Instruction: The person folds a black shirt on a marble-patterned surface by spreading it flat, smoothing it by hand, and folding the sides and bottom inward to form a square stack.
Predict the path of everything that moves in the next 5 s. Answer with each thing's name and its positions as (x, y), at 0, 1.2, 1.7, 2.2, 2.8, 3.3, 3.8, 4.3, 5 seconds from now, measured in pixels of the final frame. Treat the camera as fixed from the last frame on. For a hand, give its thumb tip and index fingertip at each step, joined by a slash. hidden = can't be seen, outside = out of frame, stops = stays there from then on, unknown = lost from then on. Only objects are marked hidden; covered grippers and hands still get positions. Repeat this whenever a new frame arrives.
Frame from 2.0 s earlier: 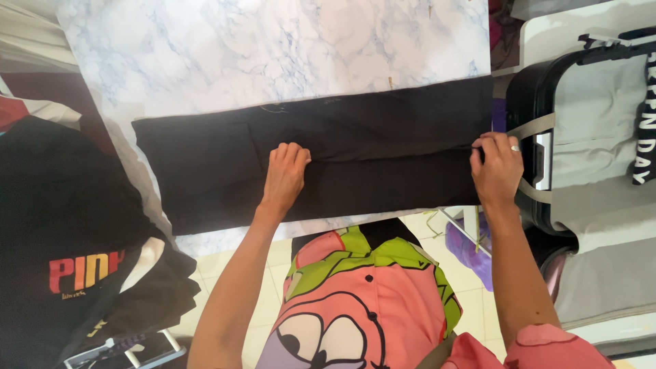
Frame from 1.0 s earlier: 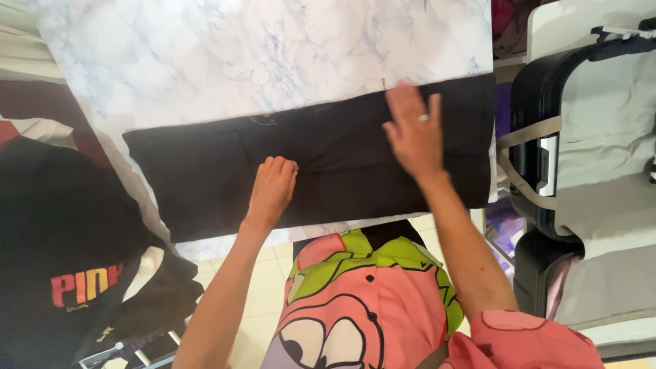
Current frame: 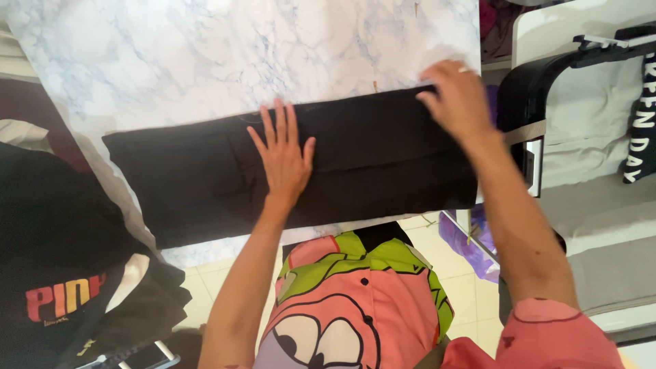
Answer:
black shirt with olive print: (299, 166) (307, 171) (311, 154) (338, 134) (329, 196) (289, 163) (304, 140) (314, 147) (301, 153)
left hand: (316, 138)/(291, 104) (330, 147)/(295, 116) (289, 151)/(250, 131) (311, 98)/(281, 53) (332, 141)/(332, 95) (251, 180)/(278, 166) (259, 178)/(257, 164) (268, 190)/(265, 188) (237, 117)/(236, 109)
right hand: (421, 96)/(426, 81) (463, 161)/(464, 159) (471, 179)/(479, 175) (483, 226)/(484, 214) (407, 332)/(395, 289) (335, 166)/(306, 169) (357, 164)/(373, 150) (372, 185)/(380, 182) (353, 91)/(362, 92)

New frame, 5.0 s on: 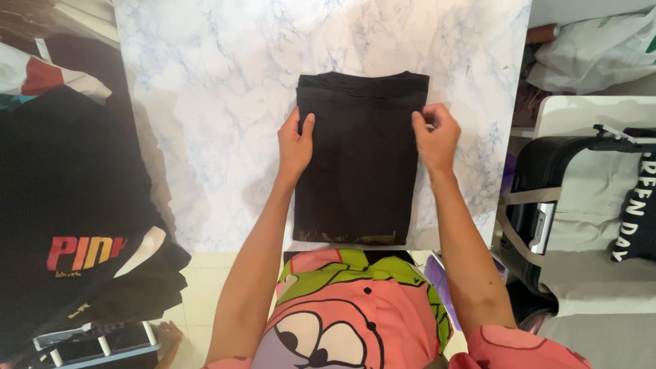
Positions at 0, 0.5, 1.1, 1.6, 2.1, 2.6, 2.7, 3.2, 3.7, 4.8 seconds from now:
left hand: (313, 114)/(311, 107) (299, 103)/(306, 113) (301, 99)/(311, 102) (309, 116)/(310, 114) (307, 102)/(308, 91) (292, 108)/(302, 100) (294, 114)/(303, 103) (302, 106)/(304, 104) (299, 99)/(300, 98) (303, 137)/(300, 150)
right hand: (415, 113)/(422, 116) (408, 106)/(422, 92) (426, 94)/(430, 89) (425, 97)/(419, 94) (403, 101)/(411, 86) (413, 104)/(425, 97) (414, 101)/(423, 95) (408, 101)/(416, 96) (409, 92)/(406, 91) (413, 131)/(423, 138)

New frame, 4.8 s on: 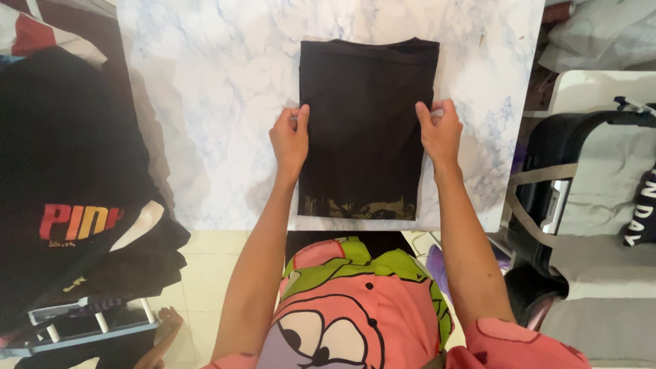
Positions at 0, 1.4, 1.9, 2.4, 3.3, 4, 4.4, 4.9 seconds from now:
black shirt with olive print: (364, 130) (383, 146) (385, 143) (381, 139) (365, 146) (367, 148) (368, 147) (363, 146)
left hand: (306, 107)/(302, 122) (325, 207)/(317, 212) (328, 206)/(321, 212) (333, 189)/(322, 186) (348, 226)/(343, 195) (386, 217)/(376, 176) (387, 216)/(379, 177) (394, 181)/(386, 142)
right hand: (421, 105)/(432, 114) (348, 173)/(327, 150) (340, 117)/(321, 90) (350, 94)/(335, 73) (380, 228)/(375, 199) (416, 88)/(423, 70) (420, 74)/(426, 68) (404, 88)/(416, 71)

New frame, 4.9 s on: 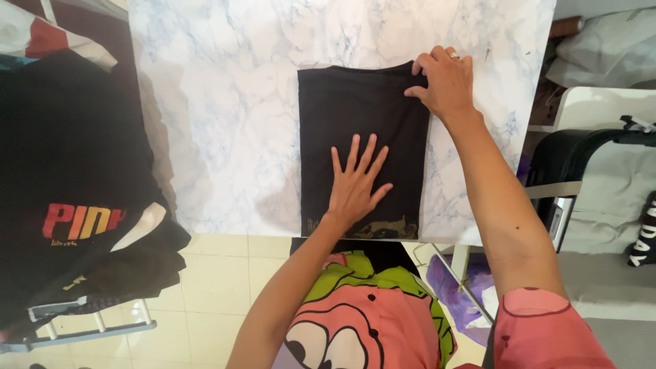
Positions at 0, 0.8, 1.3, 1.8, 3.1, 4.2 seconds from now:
black shirt with olive print: (362, 151) (369, 137) (369, 125) (369, 126) (358, 162) (365, 166)
left hand: (392, 186)/(385, 147) (405, 127)/(390, 81) (399, 85)/(389, 40) (393, 57)/(393, 48) (319, 247)/(322, 221) (304, 159)/(305, 160)
right hand: (405, 93)/(417, 76) (420, 58)/(421, 56) (422, 63)/(445, 49) (396, 160)/(402, 149) (408, 237)/(403, 233) (439, 174)/(446, 161)

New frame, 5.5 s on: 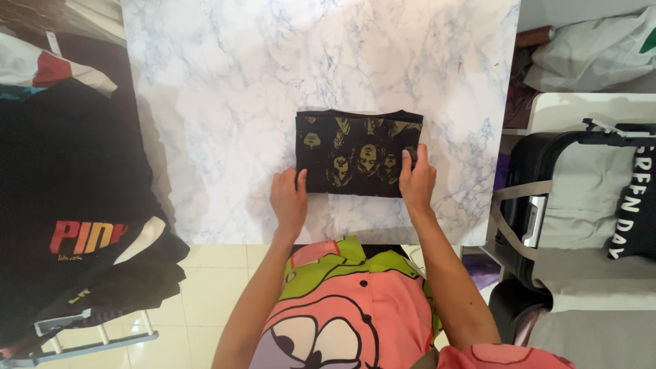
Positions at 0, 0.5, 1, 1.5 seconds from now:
left hand: (303, 171)/(297, 177) (305, 171)/(301, 180) (304, 152)/(301, 157) (326, 161)/(318, 154)
right hand: (405, 152)/(411, 152) (406, 165)/(414, 165) (409, 158)/(418, 166) (411, 164)/(423, 153)

